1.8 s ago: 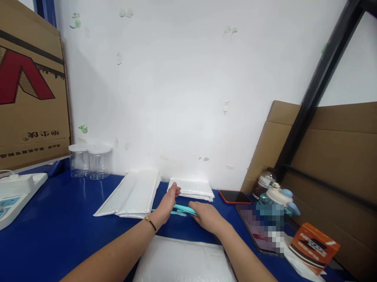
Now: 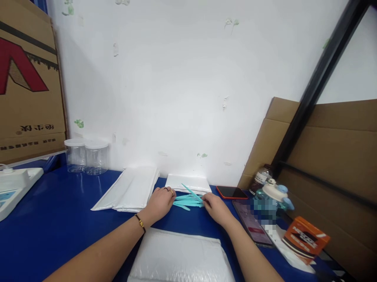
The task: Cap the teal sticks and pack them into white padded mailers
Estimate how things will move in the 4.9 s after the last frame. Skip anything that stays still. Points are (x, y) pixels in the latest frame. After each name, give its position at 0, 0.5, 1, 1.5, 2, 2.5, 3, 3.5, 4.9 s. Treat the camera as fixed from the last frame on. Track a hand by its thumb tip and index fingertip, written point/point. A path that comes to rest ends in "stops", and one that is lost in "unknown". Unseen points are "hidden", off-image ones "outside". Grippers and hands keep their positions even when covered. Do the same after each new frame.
teal plastic stick: (193, 193) (187, 212) (185, 217) (186, 223) stops
teal plastic stick: hidden hidden hidden hidden (189, 204) (188, 214) (183, 226) stops
teal plastic stick: hidden hidden hidden hidden hidden hidden (181, 207) (181, 213) (181, 217)
clear plastic cap: hidden hidden hidden hidden hidden (204, 217) (209, 232) stops
left hand: (175, 195)/(173, 200) (174, 206)/(175, 210) (175, 215)/(175, 217) (174, 221)/(174, 222) (178, 205)/(178, 205) (179, 211)/(176, 214) (175, 211)/(176, 206) (173, 210)/(174, 214) (175, 212)/(176, 209)
right hand: (205, 202)/(202, 203) (197, 213)/(197, 215) (199, 221)/(199, 224) (205, 214)/(206, 214) (206, 210)/(204, 210) (208, 219)/(206, 218) (189, 210)/(190, 209) (205, 214)/(206, 215) (205, 205)/(204, 207)

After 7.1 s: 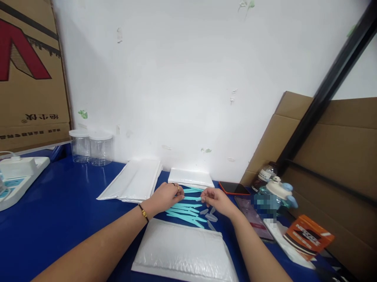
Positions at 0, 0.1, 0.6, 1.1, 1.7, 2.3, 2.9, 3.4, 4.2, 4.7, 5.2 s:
teal plastic stick: (189, 198) (189, 198) (186, 206) (186, 206) hidden hidden hidden hidden hidden hidden hidden
teal plastic stick: hidden hidden hidden (189, 193) (184, 206) hidden hidden hidden hidden hidden hidden
teal plastic stick: hidden hidden hidden hidden (192, 193) (192, 191) (185, 201) (185, 198) stops
left hand: (183, 194)/(180, 198) (183, 195)/(180, 200) (178, 202)/(183, 204) (183, 195)/(180, 198) (180, 205)/(185, 204) (182, 194)/(186, 186) (178, 197)/(177, 200) (180, 189)/(180, 187) (180, 187)/(183, 186) (185, 186)/(183, 189) (177, 184)/(175, 187)
right hand: (203, 198)/(203, 199) (203, 198)/(203, 199) (208, 195)/(205, 192) (200, 195)/(198, 197) (208, 196)/(202, 193) (206, 194)/(205, 196) (211, 198)/(209, 201) (211, 194)/(206, 195) (207, 193)/(201, 185) (200, 193)/(199, 193) (205, 193)/(204, 196)

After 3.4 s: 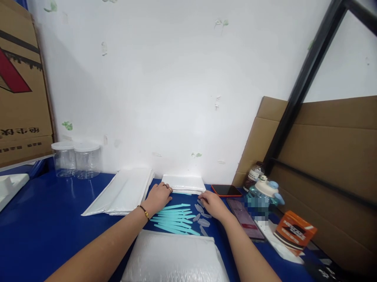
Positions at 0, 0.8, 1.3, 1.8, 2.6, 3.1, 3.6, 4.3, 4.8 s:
teal plastic stick: (178, 229) (178, 229) (178, 229) (178, 229) (180, 223) stops
clear plastic cap: (204, 232) (204, 232) (204, 232) (204, 232) (201, 226) (200, 222) (201, 223) (200, 224) (197, 224)
left hand: (171, 197)/(172, 194) (172, 195)/(175, 193) (176, 193)/(174, 196) (168, 192)/(167, 195) (172, 224)/(173, 219) (171, 221)/(171, 220) (171, 222)/(171, 222) stops
right hand: (203, 199)/(198, 200) (199, 199)/(194, 191) (192, 199)/(191, 199) (197, 199)/(196, 202) (204, 229)/(203, 227) (204, 225)/(203, 223) (204, 227)/(204, 225) (206, 229)/(204, 226) (200, 229)/(199, 226)

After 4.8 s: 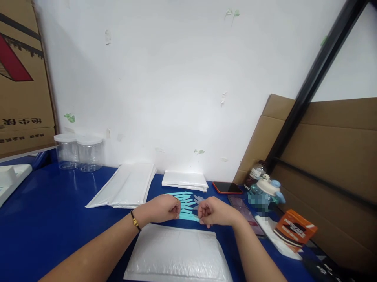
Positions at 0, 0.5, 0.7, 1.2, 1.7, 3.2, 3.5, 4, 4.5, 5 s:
teal plastic stick: (185, 216) (180, 227) stops
clear plastic cap: (200, 219) (199, 230) stops
clear plastic cap: hidden (202, 210) (202, 211) (202, 216) (198, 219) (199, 222) stops
clear plastic cap: hidden hidden hidden hidden hidden (213, 215) (210, 214) (197, 208) stops
left hand: (177, 217)/(176, 217) (177, 217)/(177, 213) (177, 214)/(177, 213) (176, 214)/(175, 213) (178, 218)/(177, 218) (178, 208)/(178, 206) (175, 207)/(174, 207) (173, 207)/(176, 205) (173, 207)/(174, 209) (173, 207)/(174, 209)
right hand: (202, 224)/(201, 220) (208, 210)/(206, 210) (206, 215)/(204, 212) (205, 221)/(205, 218) (198, 221)/(198, 220) (207, 208)/(204, 208) (214, 218)/(209, 215) (201, 208)/(197, 208) (198, 210)/(196, 210) (198, 211)/(197, 212)

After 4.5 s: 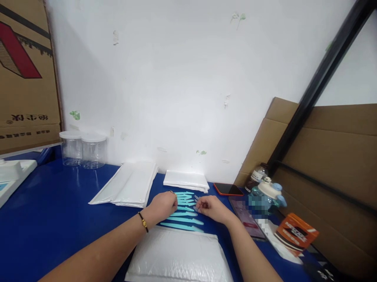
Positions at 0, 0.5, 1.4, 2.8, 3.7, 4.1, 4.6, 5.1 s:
right hand: (200, 211)/(198, 211) (199, 211)/(198, 212) (212, 211)/(210, 210) (212, 216)/(202, 214) (204, 208)/(202, 211) (200, 209)/(197, 212) (200, 203)/(199, 202) (203, 197)/(206, 196)

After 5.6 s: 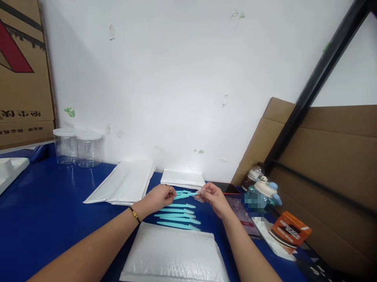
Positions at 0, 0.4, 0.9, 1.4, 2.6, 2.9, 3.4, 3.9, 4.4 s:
teal plastic stick: (184, 196) (184, 202) (179, 205) (179, 205) hidden hidden hidden hidden hidden
teal plastic stick: hidden hidden (178, 195) (178, 195) (179, 204) stops
clear plastic cap: (199, 193) (195, 201) hidden hidden hidden hidden hidden hidden hidden
left hand: (172, 198)/(175, 199) (174, 203)/(176, 206) (170, 197)/(170, 199) (170, 196)/(167, 202) (173, 198)/(171, 201) (170, 196)/(168, 198) (169, 190)/(168, 195) (172, 188)/(171, 193) (172, 187)/(171, 192)
right hand: (201, 191)/(203, 192) (200, 194)/(199, 194) (201, 200)/(200, 201) (199, 199)/(196, 201) (196, 197)/(192, 198) (195, 197)/(194, 198) (198, 200)/(195, 199) (199, 193)/(195, 193) (198, 194)/(194, 193)

